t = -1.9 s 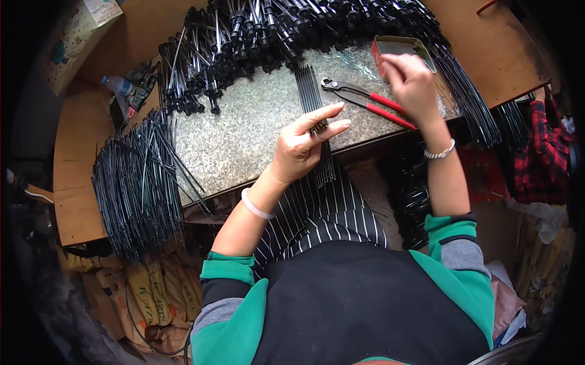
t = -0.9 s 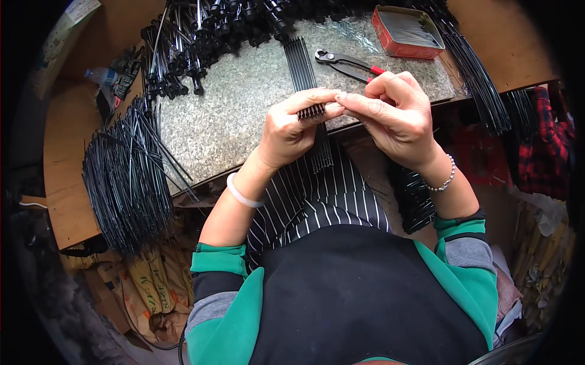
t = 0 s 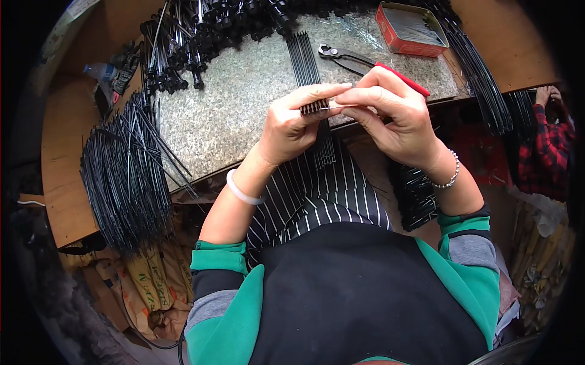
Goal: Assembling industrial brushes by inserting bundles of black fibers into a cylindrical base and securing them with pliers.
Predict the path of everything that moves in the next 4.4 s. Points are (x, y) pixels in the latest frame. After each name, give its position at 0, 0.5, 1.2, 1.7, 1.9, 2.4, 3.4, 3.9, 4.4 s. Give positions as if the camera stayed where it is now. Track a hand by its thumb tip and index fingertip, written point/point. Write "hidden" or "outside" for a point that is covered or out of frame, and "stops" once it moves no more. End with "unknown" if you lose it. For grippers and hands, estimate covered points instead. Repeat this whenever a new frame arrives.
bundle of black metal ribs: (312, 102) (312, 104) (311, 105) (311, 106) (312, 105) (314, 104) (313, 130) (287, 196) (278, 197)
thin silver wire: (336, 108) (330, 110) (317, 116) (317, 118) (318, 118) (319, 119) (354, 184) (270, 283) (253, 279)
left hand: (321, 112)/(348, 105) (325, 113)/(348, 109) (330, 114)/(342, 105) (330, 117)/(342, 109) (332, 118)/(343, 109) (333, 123)/(343, 109) (315, 157)/(341, 131) (301, 249)/(311, 207) (289, 254)/(293, 205)
right hand: (349, 120)/(338, 105) (353, 116)/(333, 100) (352, 120)/(329, 108) (353, 125)/(329, 112) (347, 126)/(328, 110) (342, 125)/(317, 113) (414, 20)/(414, 15) (354, 129)/(339, 118) (344, 129)/(332, 118)

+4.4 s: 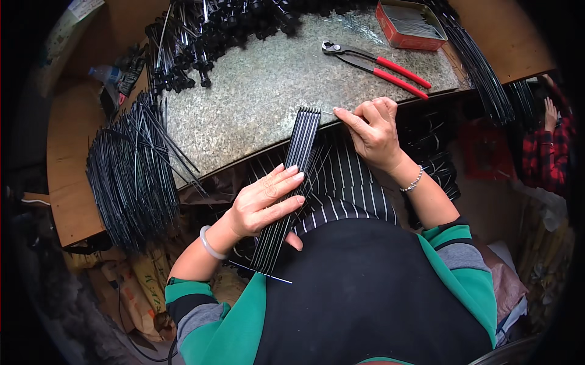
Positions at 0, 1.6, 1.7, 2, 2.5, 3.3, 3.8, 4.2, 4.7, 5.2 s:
bundle of black metal ribs: (287, 190) (298, 195) (297, 195) (364, 142) (360, 124) (342, 133) (324, 126) (313, 117) (315, 126) (308, 134)
metal shaft with black hubs: hidden hidden hidden hidden hidden (234, 150) (258, 155) (267, 146) (278, 133) (291, 118)
thin silver wire: (261, 273) (262, 274) (261, 274) (399, 99) (359, 75) (342, 79) (301, 65) (279, 65) (298, 76) (301, 68)
left hand: (298, 248)/(302, 197) (299, 253)/(309, 208) (301, 253)/(310, 208) (373, 198)/(360, 155) (193, 45)/(190, 43) (192, 98)/(201, 36) (203, 96)/(216, 39) (228, 97)/(224, 49) (245, 97)/(257, 56) (230, 73)/(269, 44)
right hand: (350, 122)/(338, 112) (348, 134)/(326, 113) (351, 136)/(329, 112) (343, 211)/(318, 155) (345, 152)/(330, 147) (336, 157)/(315, 151) (316, 155)/(303, 149) (305, 144)/(289, 146) (304, 143)/(289, 122) (308, 133)/(283, 110)

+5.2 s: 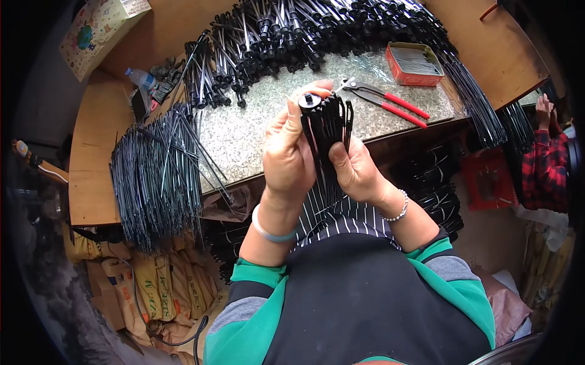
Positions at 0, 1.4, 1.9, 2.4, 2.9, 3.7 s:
bundle of black metal ribs: (329, 146) (327, 140) (329, 146) (330, 155) (317, 149) (298, 169)
metal shaft with black hubs: (318, 132) (311, 127) (320, 133) (325, 146) (315, 142) (296, 164)
thin silver wire: (327, 97) (320, 97) (330, 100) (330, 115) (319, 107) (311, 155)
thin silver wire: hidden hidden hidden (359, 202) (350, 195) (335, 184)
left hand: (279, 94)/(306, 77) (307, 112)/(304, 89) (308, 120)/(306, 93) (286, 115)/(316, 93) (262, 113)/(310, 83) (320, 137)/(319, 117)
right hand: (330, 145)/(310, 129) (330, 142)/(337, 124) (337, 138)/(336, 128) (341, 141)/(336, 138) (341, 154)/(329, 145) (379, 120)/(380, 130)

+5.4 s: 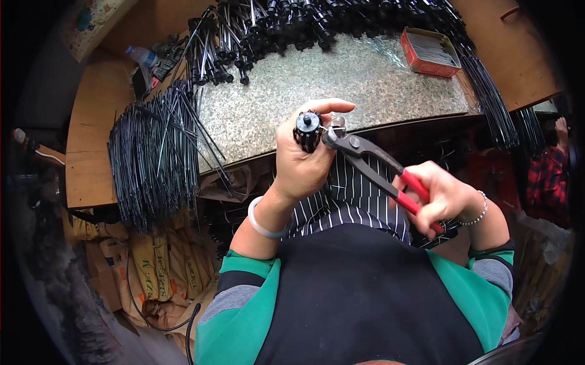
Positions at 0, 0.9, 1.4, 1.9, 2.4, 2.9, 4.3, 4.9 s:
bundle of black metal ribs: (309, 145) (312, 143) (298, 140) (384, 82) (319, 66) (341, 63) (337, 64) (332, 74)
red-handled pliers: (388, 178) (390, 152) (396, 99) (416, 90) stops
metal shaft with black hubs: (310, 139) (312, 138) (305, 147) (437, 62) (294, 13) outside (297, 16) (300, 23)
thin silver wire: (336, 186) (356, 192) (368, 196) (358, 115) (335, 24) (366, 5) (326, 32) (319, 41)
left hand: (342, 125)/(341, 104) (341, 129)/(348, 108) (299, 92)/(308, 59) (341, 113)/(361, 122) (340, 35)/(310, 3) (346, 12)/outside (324, 43)/(297, 5) (333, 49)/(289, 15)
right hand: (412, 221)/(396, 197) (404, 172)/(389, 146) (409, 122)/(411, 107) (393, 63)/(369, 38) (325, 89)/(371, 16) (353, 36)/outside (348, 74)/(348, 52) (333, 81)/(334, 50)

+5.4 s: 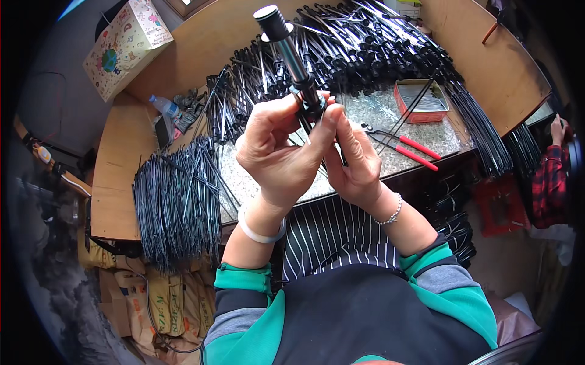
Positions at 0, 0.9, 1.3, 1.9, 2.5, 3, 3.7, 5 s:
bundle of black metal ribs: (327, 146) (335, 163) (339, 155) (341, 152) (342, 150) (346, 147) (338, 142) (303, 214)
metal shaft with black hubs: (309, 99) (323, 107) (324, 98) (324, 96) (329, 91) (334, 86) (324, 92) (284, 194)
thin silver wire: (326, 100) (344, 116) (346, 103) (344, 98) (351, 91) (360, 95) (353, 97) (308, 198)
left hand: (331, 117)/(302, 100) (328, 143)/(326, 87) (337, 137)/(329, 91) (347, 127)/(333, 86) (341, 113)/(336, 76) (336, 109)/(327, 61) (351, 115)/(330, 69) (319, 192)/(320, 168)
right hand: (328, 142)/(331, 110) (341, 148)/(318, 119) (336, 156)/(336, 140) (336, 153)/(337, 132) (343, 143)/(346, 125) (339, 145)/(348, 129) (338, 146)/(343, 129) (352, 201)/(357, 194)

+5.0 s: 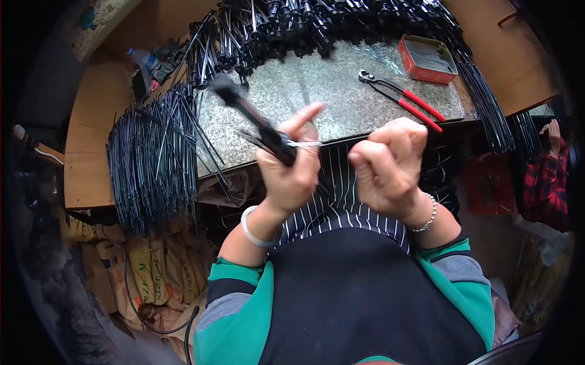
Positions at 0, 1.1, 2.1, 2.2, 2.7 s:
bundle of black metal ribs: (294, 162) (282, 157) (286, 171) (286, 170) (292, 171)
red-handled pliers: (401, 98) (356, 148) (348, 193) (353, 169) (356, 199)
thin silver wire: (302, 143) (285, 130) (291, 149) (292, 150) (299, 152)
left hand: (316, 136)/(317, 108) (295, 126)/(299, 111) (305, 137)/(309, 115) (305, 140)/(309, 119) (315, 146)/(321, 121)
right hand: (355, 150)/(362, 142) (383, 169)/(383, 148) (374, 233)/(363, 204) (374, 194)/(366, 160) (377, 249)/(362, 232)

